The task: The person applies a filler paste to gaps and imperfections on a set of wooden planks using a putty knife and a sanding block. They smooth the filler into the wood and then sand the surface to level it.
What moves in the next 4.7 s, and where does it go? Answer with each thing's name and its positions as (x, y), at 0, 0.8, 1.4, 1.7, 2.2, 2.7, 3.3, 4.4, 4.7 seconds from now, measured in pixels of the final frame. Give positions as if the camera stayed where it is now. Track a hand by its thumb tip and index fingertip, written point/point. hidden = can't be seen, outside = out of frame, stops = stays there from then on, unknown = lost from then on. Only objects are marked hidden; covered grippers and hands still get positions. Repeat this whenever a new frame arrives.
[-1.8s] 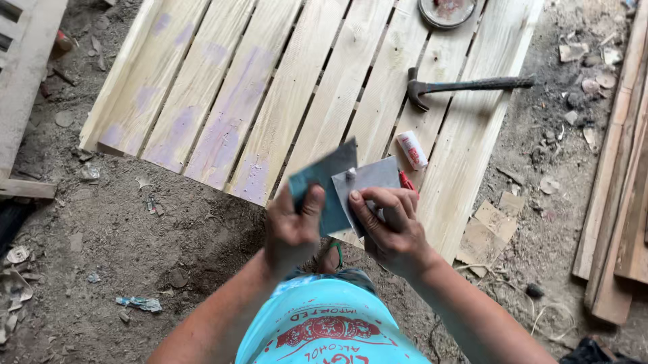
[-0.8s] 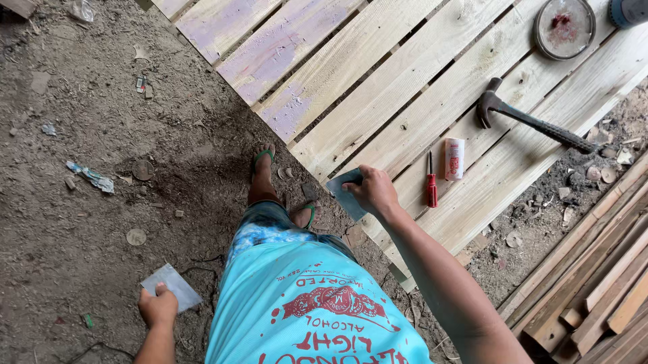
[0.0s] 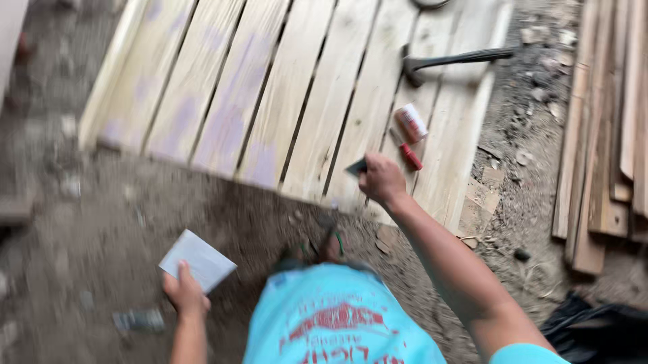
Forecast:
large notched metal scraper blade: (198, 263) (470, 162) (537, 109) (489, 57) outside outside outside outside outside
small metal scraper blade: (357, 168) hidden hidden hidden outside outside outside outside outside
left hand: (182, 262)/(185, 258) (447, 147)/(466, 144) (520, 101)/(527, 95) (476, 61)/(480, 58) outside outside outside outside outside
right hand: (358, 178)/(364, 172) (579, 285)/(568, 277) outside/(645, 156) outside/(634, 79) outside outside outside outside outside

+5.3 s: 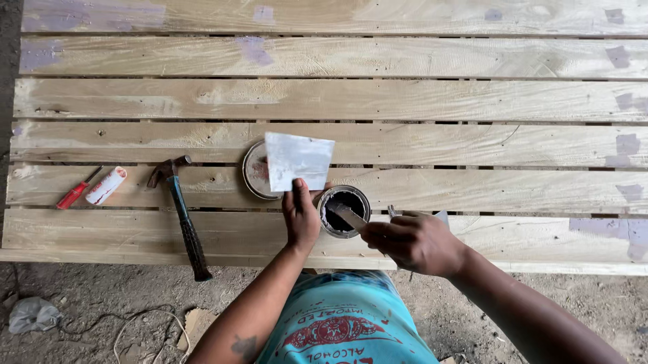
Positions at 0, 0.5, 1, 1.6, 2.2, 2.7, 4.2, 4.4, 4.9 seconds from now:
large notched metal scraper blade: (299, 163) (317, 152) (335, 151) (366, 155) (376, 153) (365, 151) (389, 203) (369, 199) (355, 155)
small metal scraper blade: (439, 220) (424, 201) (419, 204) (402, 272) (381, 264) (415, 244) (548, 343) (527, 310) (488, 250)
flat wooden stirring stick: (352, 218) (360, 216) (355, 221) (359, 231) (351, 214) (353, 213) (490, 250) (401, 255) (435, 257)
left hand: (300, 182)/(312, 173) (314, 168)/(321, 169) (327, 168)/(329, 180) (358, 169)/(363, 174) (365, 171)/(370, 176) (355, 169)/(360, 176) (358, 187)/(374, 181) (343, 182)/(362, 180) (329, 148)/(348, 141)
right hand: (378, 247)/(367, 236) (380, 240)/(362, 235) (375, 242)/(357, 236) (377, 236)/(371, 227) (378, 208)/(379, 213) (373, 208)/(372, 205) (586, 261)/(561, 250) (473, 290)/(464, 280) (507, 299)/(504, 286)

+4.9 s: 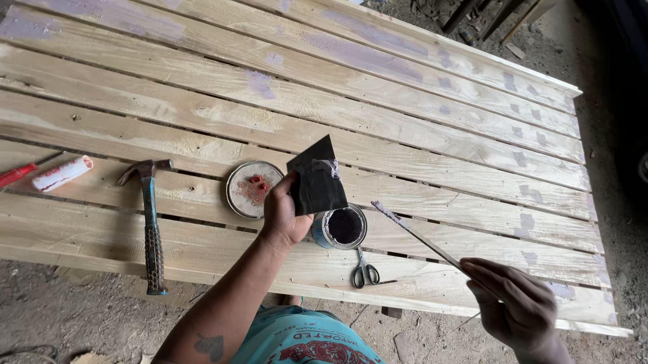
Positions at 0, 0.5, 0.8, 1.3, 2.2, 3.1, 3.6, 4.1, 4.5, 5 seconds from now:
large notched metal scraper blade: (317, 178) (342, 169) (332, 173) (329, 172) (357, 187) (233, 174) (98, 196) (51, 225) (33, 220) (48, 229)
small metal scraper blade: (431, 249) (404, 222) (396, 212) (398, 216) (508, 250) (422, 263) (317, 253) (237, 241) (214, 199) (211, 197)
flat wooden stirring stick: (420, 238) (392, 163) (387, 160) (381, 174) (490, 182) (293, 228) (203, 185) (143, 197) stops
left hand: (293, 172)/(310, 166) (327, 181)/(322, 173) (314, 181)/(323, 181) (314, 181)/(320, 175) (332, 184)/(345, 176) (203, 177)/(222, 160) (60, 205)/(80, 185) (15, 227)/(40, 212) outside/(30, 204) (9, 225)/(43, 211)
right hand: (461, 275)/(459, 263) (379, 196)/(377, 194) (375, 191)/(373, 187) (372, 190)/(364, 193) (509, 195)/(498, 194) (413, 241)/(407, 230) (336, 202)/(320, 206) (243, 228)/(254, 218) (223, 206)/(221, 194) (217, 200)/(213, 195)

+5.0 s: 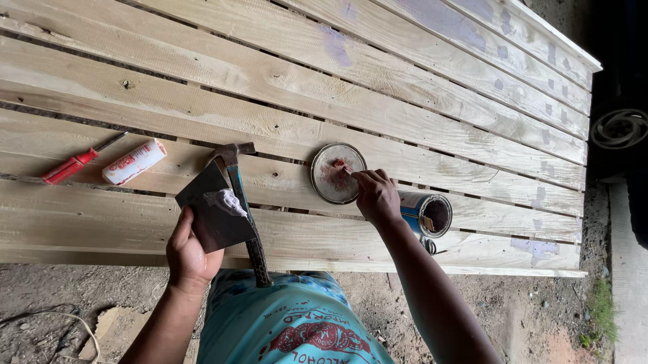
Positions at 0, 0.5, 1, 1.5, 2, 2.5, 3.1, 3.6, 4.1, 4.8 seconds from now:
large notched metal scraper blade: (216, 207) (272, 191) (304, 186) (295, 181) (293, 175) (295, 168) (304, 171) (286, 161) (298, 157) (300, 159)
small metal scraper blade: (351, 175) (353, 214) (359, 197) (356, 202) (358, 183) (365, 159) (357, 154) (337, 196) (360, 165) (365, 200)
left hand: (184, 205)/(203, 188) (255, 211)/(256, 187) (295, 210)/(294, 181) (295, 204)/(295, 184) (293, 202)/(293, 185) (291, 199)/(291, 182) (297, 200)/(302, 184) (283, 193)/(285, 177) (292, 201)/(299, 177) (292, 190)/(300, 174)
right hand: (360, 178)/(351, 173) (365, 219)/(362, 201) (360, 216)/(349, 197) (360, 216)/(347, 197) (357, 213)/(350, 188) (366, 204)/(354, 182) (364, 201)/(350, 173) (347, 222)/(327, 190) (359, 215)/(345, 185) (366, 219)/(349, 188)

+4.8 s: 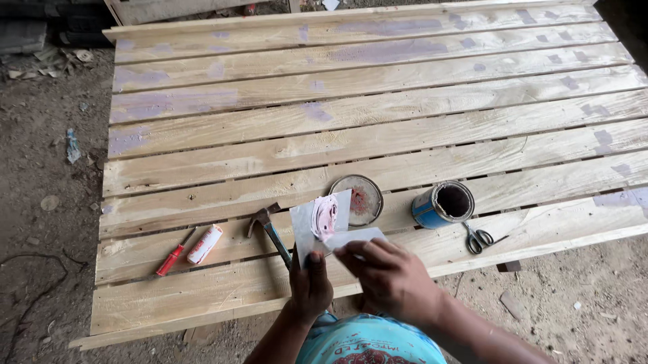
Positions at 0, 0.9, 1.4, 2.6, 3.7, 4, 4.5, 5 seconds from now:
large notched metal scraper blade: (320, 224) (330, 230) (322, 235) (124, 333) (102, 296) (196, 329) (187, 310) (169, 312)
small metal scraper blade: (354, 241) (368, 230) (370, 242) (127, 315) (196, 299) (196, 305) (267, 306) (261, 283)
left hand: (317, 249)/(324, 236) (332, 249)/(337, 233) (319, 259)/(316, 243) (116, 294)/(119, 301) (50, 305)/(76, 278) (152, 304)/(178, 284) (155, 292)/(181, 273) (127, 294)/(161, 269)
right hand: (362, 257)/(335, 233) (385, 250)/(362, 235) (380, 261)/(356, 248) (112, 285)/(130, 267) (204, 305)/(189, 296) (171, 263)/(168, 216) (278, 261)/(259, 238) (271, 246)/(250, 239)

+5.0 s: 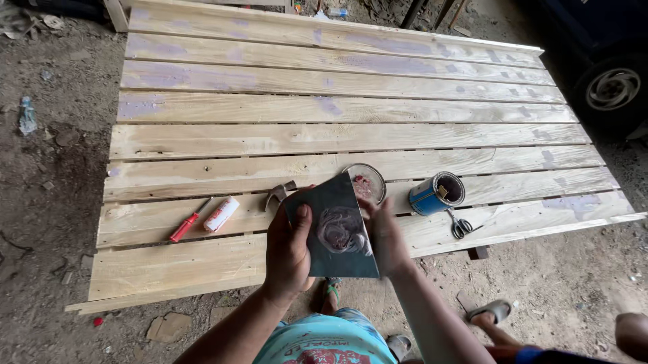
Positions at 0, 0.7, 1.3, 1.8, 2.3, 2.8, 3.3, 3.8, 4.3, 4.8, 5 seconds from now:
large notched metal scraper blade: (332, 227) (333, 229) (320, 207) (343, 223) (345, 257) (334, 241) (276, 233) (194, 331) (226, 293) (233, 275) (238, 276)
small metal scraper blade: (371, 224) (397, 217) (353, 245) (351, 223) (360, 215) (380, 239) (357, 257) (331, 241) (394, 138) (376, 136) (319, 192)
claw hammer: (280, 195) (280, 195) (280, 195) (280, 195) (280, 195) (280, 195) (336, 231) (318, 216) (400, 118) (437, 115) (437, 115)
left hand: (304, 208)/(316, 196) (309, 217)/(317, 207) (289, 200)/(300, 198) (322, 237)/(342, 222) (319, 234)/(327, 226) (312, 234)/(322, 226) (252, 236)/(258, 217) (182, 298)/(186, 275) (202, 261)/(199, 244) (212, 286)/(207, 279) (222, 288)/(217, 273)
right hand: (394, 190)/(352, 192) (409, 217)/(405, 205) (348, 268)/(342, 248) (334, 250)/(338, 231) (369, 170)/(350, 154) (383, 199)/(344, 193) (338, 227)/(342, 237) (311, 219)/(319, 218) (389, 121)/(393, 121) (360, 120)/(350, 110) (293, 194)/(271, 173)

